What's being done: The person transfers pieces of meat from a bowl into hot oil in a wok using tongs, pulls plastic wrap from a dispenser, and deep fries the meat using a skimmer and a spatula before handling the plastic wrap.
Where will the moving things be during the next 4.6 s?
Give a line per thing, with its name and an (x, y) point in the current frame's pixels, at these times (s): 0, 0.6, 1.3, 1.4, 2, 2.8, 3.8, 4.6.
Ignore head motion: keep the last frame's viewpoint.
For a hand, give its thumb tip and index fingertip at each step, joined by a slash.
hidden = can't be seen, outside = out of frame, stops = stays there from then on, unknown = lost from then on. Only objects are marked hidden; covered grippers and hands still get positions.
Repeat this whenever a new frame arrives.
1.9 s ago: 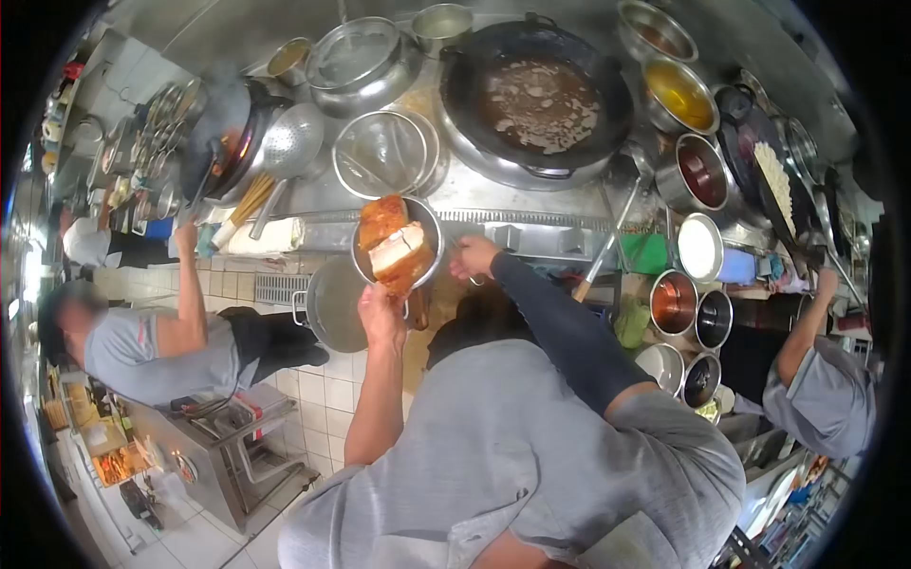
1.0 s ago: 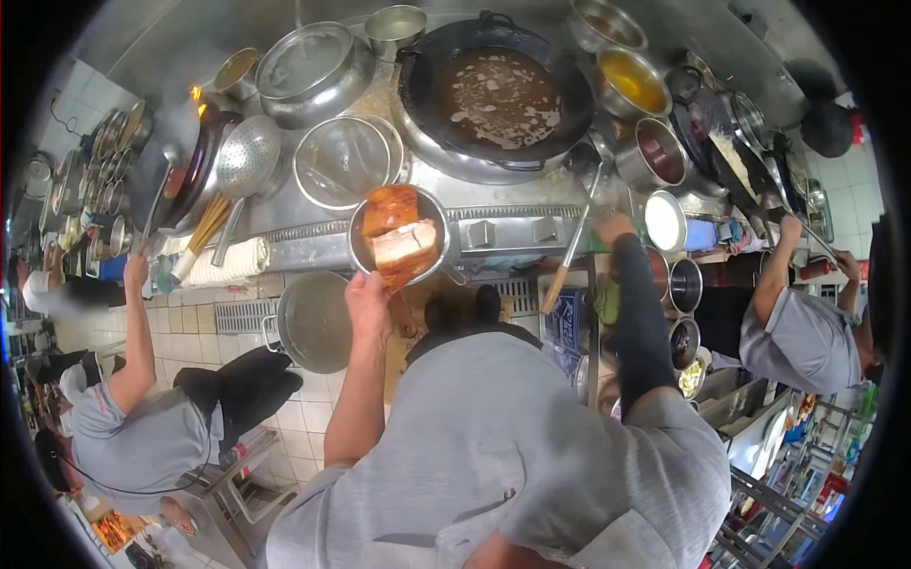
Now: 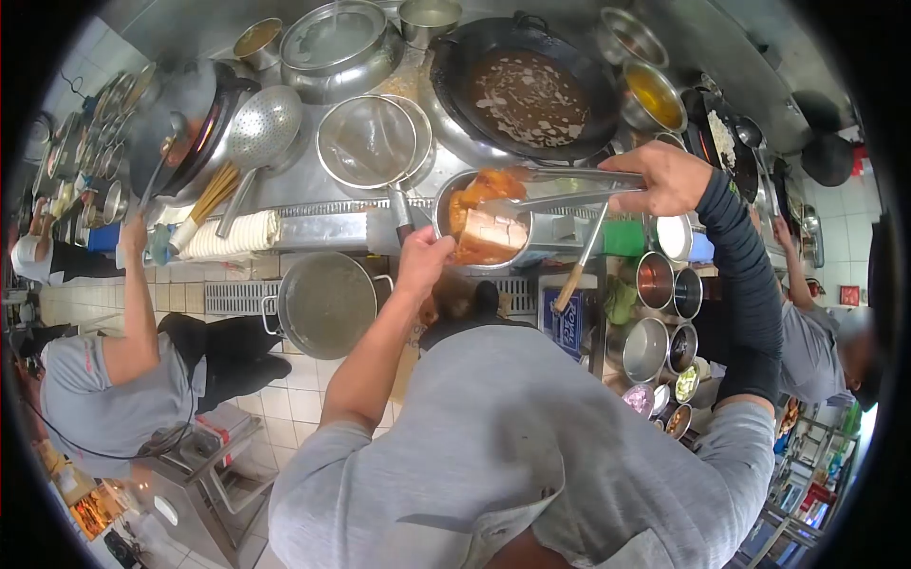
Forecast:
shallow steel bowl: (483, 220) (499, 204) (535, 185) (528, 185) (472, 216) (477, 178) (510, 171) (478, 201)
metal tongs: (569, 186) (593, 172) (625, 138) (624, 134) (567, 83) (597, 155) (620, 135) (633, 96)
marinated pork piece: (497, 186) (517, 164) (551, 109) (557, 102) (539, 79) stops
marinated pork piece with white side: (494, 230) (507, 211) (522, 193) (521, 191) (473, 219) (480, 173) (544, 108) (514, 93)
marinated pork piece: (484, 250) (498, 233) (531, 215) (528, 214) (477, 243) (476, 201) (495, 173) (467, 198)
left hand: (451, 242)/(453, 244) (468, 222)/(469, 227) (504, 211)/(503, 217) (500, 210)/(499, 214) (448, 244)/(455, 241) (448, 200)/(455, 202) (490, 193)/(492, 195) (454, 233)/(459, 230)
right hand: (623, 204)/(612, 169) (644, 205)/(631, 179) (659, 182)/(645, 167) (655, 179)/(644, 165) (582, 101)/(594, 91) (661, 177)/(640, 124) (647, 163)/(636, 160) (661, 123)/(661, 93)

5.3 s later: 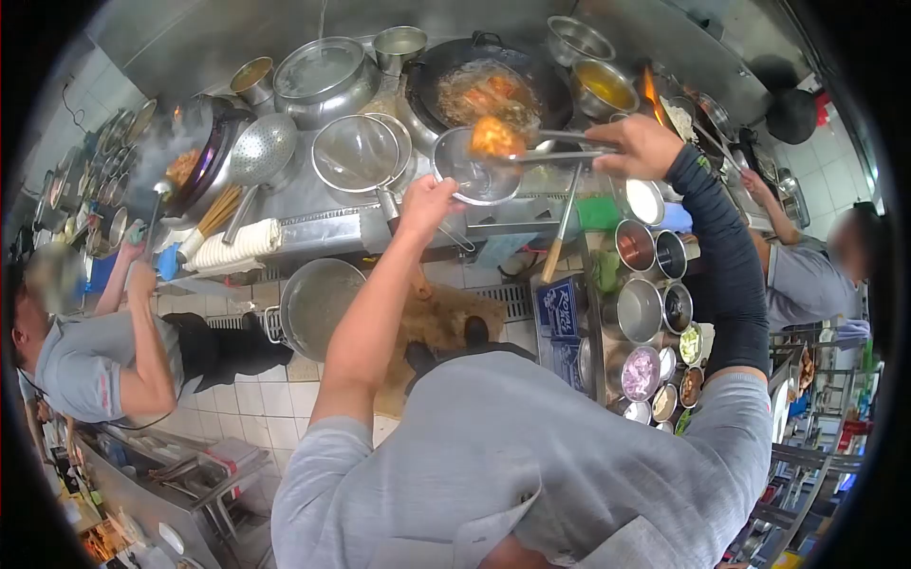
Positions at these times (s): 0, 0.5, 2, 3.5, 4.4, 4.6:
shallow steel bowl: (475, 166) (459, 200) (336, 307) (357, 309) (311, 326) (315, 331)
metal tongs: (555, 145) (548, 104) (601, 205) stops
marinated pork piece: (495, 138) (531, 106) (511, 114) hidden hidden hidden
mesh strainer with wooden handle: (366, 172) (366, 172) (366, 172) (366, 172) (373, 72) (363, 70)
skimmer with wire handle: (400, 174) (400, 174) (420, 222) (460, 131) stops
left hand: (455, 184)/(459, 186) (443, 230)/(446, 232) (333, 350)/(334, 346) (342, 348)/(346, 340) (306, 371)/(303, 363) (309, 374)/(307, 361)
right hand: (605, 165)/(596, 134) (581, 106)/(581, 98) (436, 241)/(453, 236) (420, 174)/(444, 161) (365, 179)/(390, 139) (370, 147)/(392, 116)

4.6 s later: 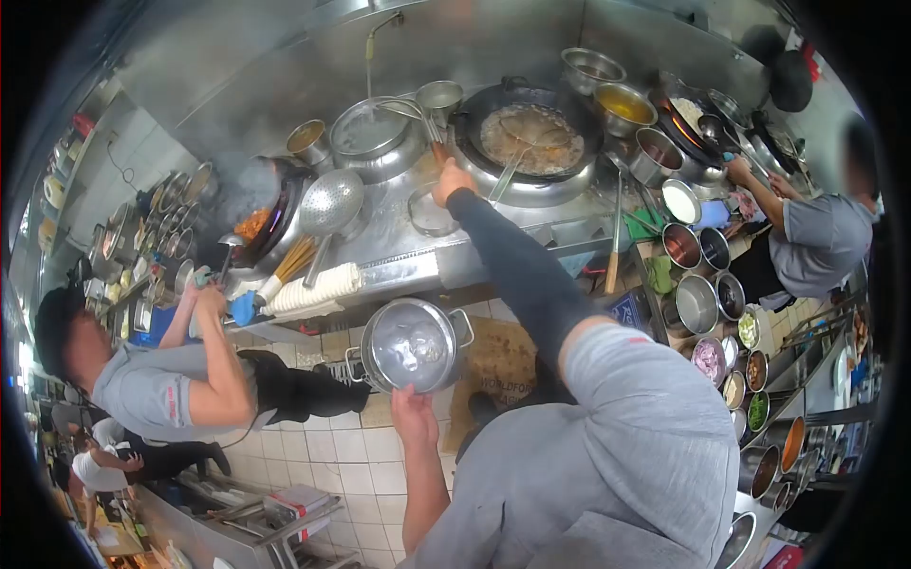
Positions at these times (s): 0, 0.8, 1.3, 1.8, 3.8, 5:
shallow steel bowl: (413, 347) (501, 296) (512, 286) (488, 303) (504, 331) (461, 340)
mesh strainer with wooden handle: (420, 122) (548, 135) (554, 142) (561, 147) stops
light blue cloth: (570, 269) (570, 269) (570, 269) (570, 269) (570, 269) (559, 304)
left hand: (409, 387)/(406, 376) (503, 330)/(502, 328) (525, 317)/(526, 318) (513, 334)/(506, 327) (532, 355)/(532, 355) (433, 366)/(435, 365)
right hand: (443, 187)/(457, 158) (633, 187)/(617, 164) (633, 190)/(624, 168) (598, 324)/(601, 325) (585, 318)/(585, 316) (559, 321)/(560, 319)

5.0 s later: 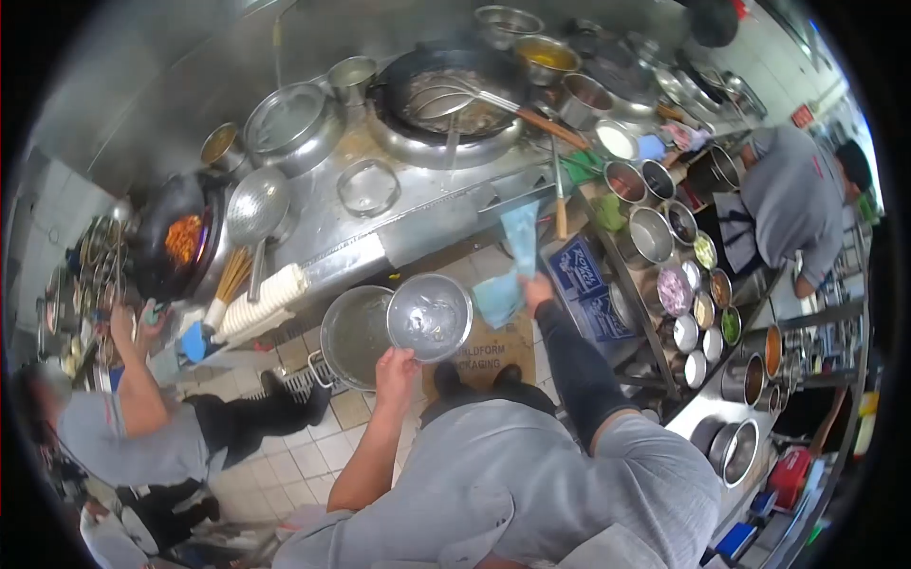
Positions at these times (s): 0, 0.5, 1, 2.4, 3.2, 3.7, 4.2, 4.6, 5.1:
shallow steel bowl: (428, 317) (493, 324) (536, 296) (705, 460) (705, 460) (705, 460) (705, 460) (705, 460) hidden
light blue cloth: (515, 259) (535, 257) (546, 236) (532, 255) (538, 251) (534, 257) (531, 252) (525, 249) (518, 249)
left hand: (409, 352)/(410, 351) (482, 358)/(482, 361) (536, 338)/(532, 340) (524, 315)/(522, 311) (539, 292)/(542, 297) (532, 323)/(537, 313) (529, 318)/(535, 315) (522, 300)/(530, 303) (515, 294)/(520, 300)
right hand: (520, 276)/(520, 274) (545, 303)/(544, 305) (542, 335)/(537, 333) (634, 372)/(627, 370) (535, 291)/(528, 290) (540, 309)/(535, 308) (547, 298)/(539, 307) (526, 291)/(525, 308) (520, 282)/(514, 298)

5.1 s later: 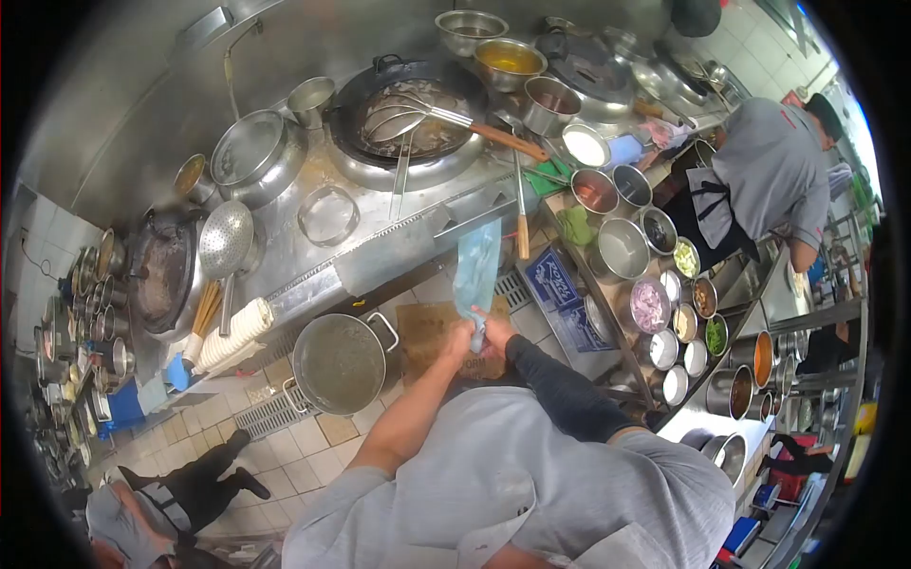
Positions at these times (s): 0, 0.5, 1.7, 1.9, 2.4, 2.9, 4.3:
light blue cloth: (477, 273) (477, 284) (473, 248) stops
left hand: (470, 324)/(476, 328) (502, 346)/(505, 351) (430, 443)/(428, 447) (425, 443)/(426, 449) (430, 446)/(427, 447) (432, 448)/(432, 449) (434, 458)/(433, 460)
right hand: (474, 311)/(470, 327) (498, 319)/(504, 327) (563, 394)/(563, 397) (556, 392)/(555, 391) (556, 392)/(557, 398) (564, 396)/(565, 403) (565, 396)/(563, 400)

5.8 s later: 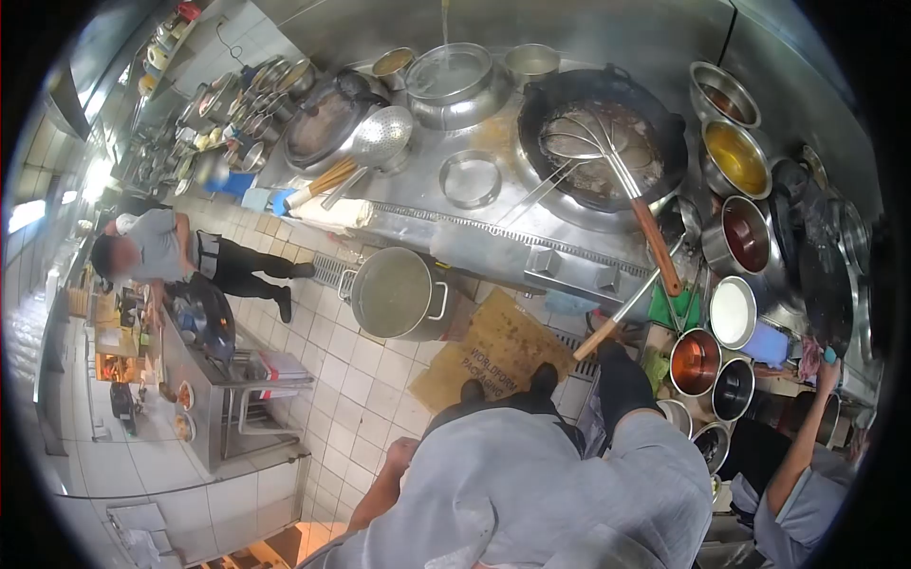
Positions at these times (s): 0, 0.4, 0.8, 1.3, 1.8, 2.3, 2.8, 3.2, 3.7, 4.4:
light blue cloth: (567, 304) (567, 304) (567, 304) (567, 304) (567, 304) (546, 346) (547, 359) (543, 354) (536, 347) (554, 335)
left hand: (416, 444)/(419, 447) (421, 438)/(420, 441) (420, 431)/(421, 437) (420, 438)/(420, 442) (421, 443)/(420, 448) (440, 409)/(439, 411) (503, 410)/(509, 409) (492, 400)/(492, 406) (517, 407)/(523, 406) (519, 433)/(533, 422)
right hand: (593, 332)/(598, 315) (595, 324)/(598, 318) (589, 322)/(594, 317) (587, 324)/(594, 316) (561, 324)/(567, 322) (521, 386)/(526, 378) (535, 396)/(532, 384) (530, 385)/(535, 384) (534, 385)/(511, 384) (538, 386)/(539, 396)

